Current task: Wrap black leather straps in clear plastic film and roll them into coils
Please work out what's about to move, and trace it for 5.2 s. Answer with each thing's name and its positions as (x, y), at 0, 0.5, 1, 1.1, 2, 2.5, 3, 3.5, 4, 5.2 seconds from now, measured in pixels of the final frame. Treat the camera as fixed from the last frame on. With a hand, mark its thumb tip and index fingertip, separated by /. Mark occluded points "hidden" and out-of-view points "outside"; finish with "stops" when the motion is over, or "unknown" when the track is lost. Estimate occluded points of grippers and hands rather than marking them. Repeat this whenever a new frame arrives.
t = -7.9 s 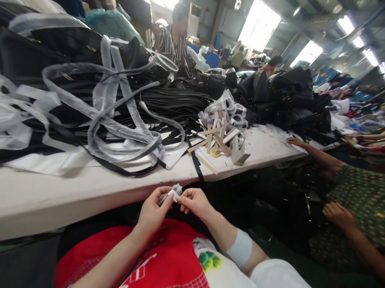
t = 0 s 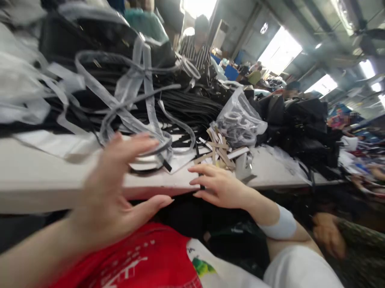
film-wrapped black strap: (107, 124) (107, 124) (107, 124) (107, 124) (175, 236) (182, 244) outside (180, 254) (214, 221) (110, 191)
right hand: (197, 193)/(191, 185) (198, 202)/(193, 197) (192, 201)/(187, 199) (187, 205)/(183, 204) (205, 160)/(199, 158) (272, 182)/(269, 182) (276, 198)/(277, 208) (293, 236)/(276, 245) (274, 208)/(267, 217) (119, 234)/(114, 246)

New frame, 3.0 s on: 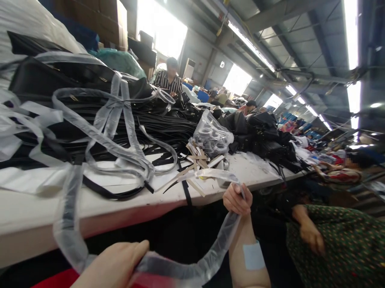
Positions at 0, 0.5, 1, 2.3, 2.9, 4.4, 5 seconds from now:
film-wrapped black strap: (174, 272) (169, 245) (192, 209) (103, 201) (67, 219) (91, 194) (105, 208)
left hand: (137, 271)/(152, 259) (151, 208)/(164, 208) (145, 251)/(149, 252) (67, 170)/(80, 167) (40, 169)/(76, 167) (68, 174)/(98, 180) (91, 187)/(110, 209)
right hand: (241, 186)/(240, 192) (255, 211)/(249, 225) (242, 196)/(242, 207) (116, 229)/(108, 251) outside (95, 239)/(89, 248) (139, 192)/(132, 204)

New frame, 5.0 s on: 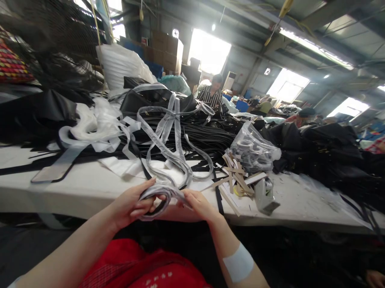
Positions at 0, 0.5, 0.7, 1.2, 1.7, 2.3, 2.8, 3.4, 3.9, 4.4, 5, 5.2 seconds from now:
film-wrapped black strap: (160, 199) (166, 183) (173, 189) (166, 210) (172, 251) (176, 254) (177, 249) (183, 246) (181, 257) stops
paper band strip: hidden hidden hidden hidden hidden hidden hidden hidden (229, 196) (228, 196) (216, 197) (193, 223)
left hand: (154, 180)/(163, 201) (168, 180)/(170, 182) (176, 199)/(174, 202) (165, 192)/(173, 213) (182, 227)/(183, 228) (192, 228)/(188, 240) (192, 226)/(190, 225) (188, 216)/(191, 222) (188, 233)/(191, 234) (186, 229)/(187, 232) (187, 226)/(187, 235) (189, 227)/(187, 235)
right hand: (183, 193)/(177, 202) (173, 213)/(164, 226) (196, 185)/(179, 203) (175, 211)/(169, 224) (179, 243)/(186, 248) (189, 230)/(187, 224) (202, 227)/(197, 225) (186, 237)/(186, 239) (182, 249)/(187, 242) (231, 202)/(230, 202) (224, 204)/(222, 206) (205, 228)/(205, 230)

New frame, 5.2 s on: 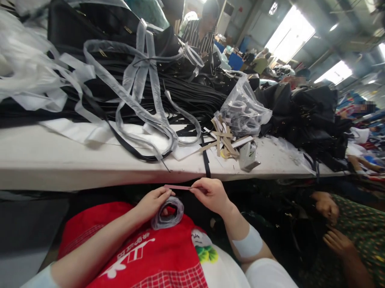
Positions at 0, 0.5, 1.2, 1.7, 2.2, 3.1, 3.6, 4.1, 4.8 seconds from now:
film-wrapped black strap: (168, 213) (167, 214) (167, 216) (171, 216) (171, 216) (175, 194) hidden hidden (173, 182)
paper band strip: (179, 187) (176, 200) (173, 203) (176, 197) (175, 196) (180, 188) hidden hidden (178, 182)
left hand: (175, 190)/(175, 195) (173, 192)/(175, 197) (173, 193)/(176, 200) (176, 199)/(174, 206) (176, 198)/(173, 199) (178, 184)/(177, 185) unknown
right hand: (192, 190)/(192, 191) (187, 202)/(187, 203) (178, 199)/(179, 201) (173, 194)/(173, 200) (176, 198)/(179, 200) (242, 166)/(239, 161) (260, 159)/(258, 161) (239, 167)/(239, 171) (179, 187)/(182, 192)

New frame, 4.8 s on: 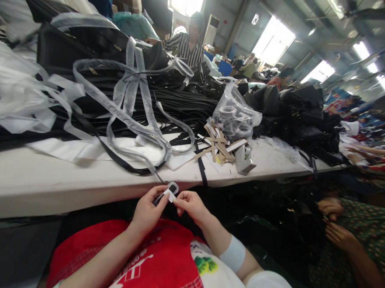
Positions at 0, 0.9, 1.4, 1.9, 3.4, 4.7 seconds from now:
film-wrapped black strap: (167, 194) (226, 136) (254, 108) hidden hidden hidden
film-wrapped black strap: (114, 110) (114, 110) (114, 110) (114, 110) (163, 163) (206, 239)

